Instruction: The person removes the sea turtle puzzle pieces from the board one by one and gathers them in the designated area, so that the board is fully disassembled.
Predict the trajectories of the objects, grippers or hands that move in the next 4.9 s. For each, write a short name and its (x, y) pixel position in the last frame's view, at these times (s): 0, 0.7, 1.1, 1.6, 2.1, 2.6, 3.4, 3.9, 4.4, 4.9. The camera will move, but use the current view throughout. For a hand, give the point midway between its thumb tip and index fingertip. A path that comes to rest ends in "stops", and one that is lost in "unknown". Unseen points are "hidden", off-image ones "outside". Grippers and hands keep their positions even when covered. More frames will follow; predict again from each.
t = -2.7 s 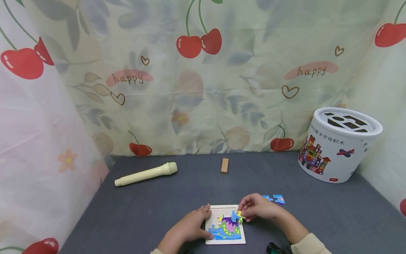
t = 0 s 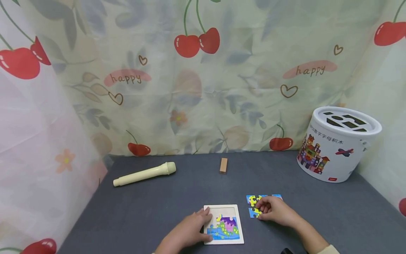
yellow, green and purple puzzle piece: (222, 222) (222, 222) (222, 222) (221, 222) (221, 222) (221, 221) (229, 220) (248, 217) (264, 215) (268, 214)
left hand: (213, 224) (218, 239) stops
right hand: (254, 210) (238, 210) (221, 213) (219, 215) (219, 216) (220, 215) (227, 209) (244, 205) (258, 203) (263, 203)

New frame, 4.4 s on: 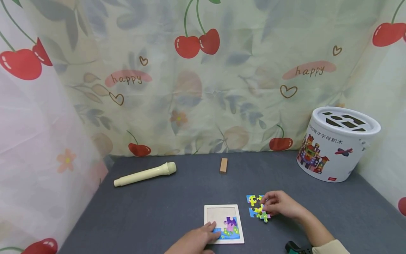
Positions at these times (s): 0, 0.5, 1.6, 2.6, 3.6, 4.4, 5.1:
right hand: (258, 203) (263, 202) (265, 211) (258, 209) (228, 215) stops

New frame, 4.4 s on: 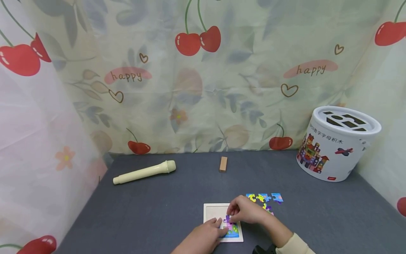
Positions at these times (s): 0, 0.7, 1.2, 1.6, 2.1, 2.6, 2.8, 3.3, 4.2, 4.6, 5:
purple and pink puzzle piece: (230, 222) (231, 220) (232, 220) (239, 220) (255, 218) (270, 214) (276, 212) (283, 212) stops
right hand: (226, 215) (229, 214) (230, 212) (238, 211) (252, 209) (267, 204) (273, 203) (281, 203) (279, 205) stops

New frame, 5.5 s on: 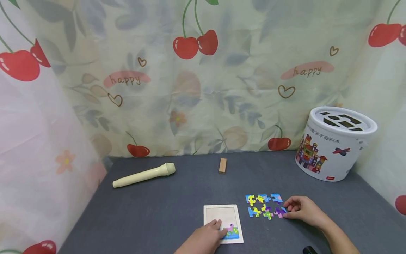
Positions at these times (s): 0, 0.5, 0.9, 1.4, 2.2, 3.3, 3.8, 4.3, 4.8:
blue corner puzzle piece: hidden (212, 233) (212, 233) (212, 233) (212, 233) (212, 233) (213, 231) (230, 223) (254, 224)
left hand: (225, 233) (213, 226) stops
right hand: (280, 208) (273, 201) (257, 198) (239, 202) (215, 227) (213, 225) (213, 223) (230, 215) (252, 213)

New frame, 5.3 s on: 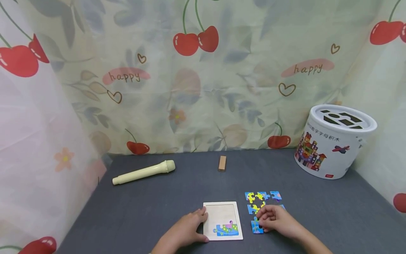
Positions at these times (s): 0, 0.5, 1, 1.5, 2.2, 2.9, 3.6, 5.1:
right hand: (254, 216) (255, 219) (256, 224) (256, 225) (237, 218) (223, 224) (222, 227) (224, 221)

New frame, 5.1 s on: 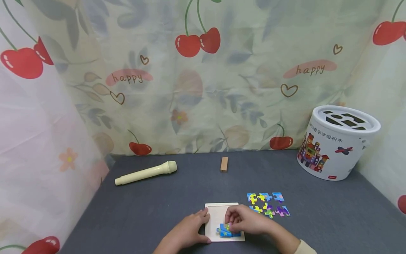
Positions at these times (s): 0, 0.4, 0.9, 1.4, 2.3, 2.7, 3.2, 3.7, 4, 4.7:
blue puzzle piece with green patch: (225, 231) (233, 229) (250, 224) (265, 224) (275, 226) stops
right hand: (226, 222) (233, 220) (249, 216) (264, 216) (272, 218) (272, 219) (275, 223) stops

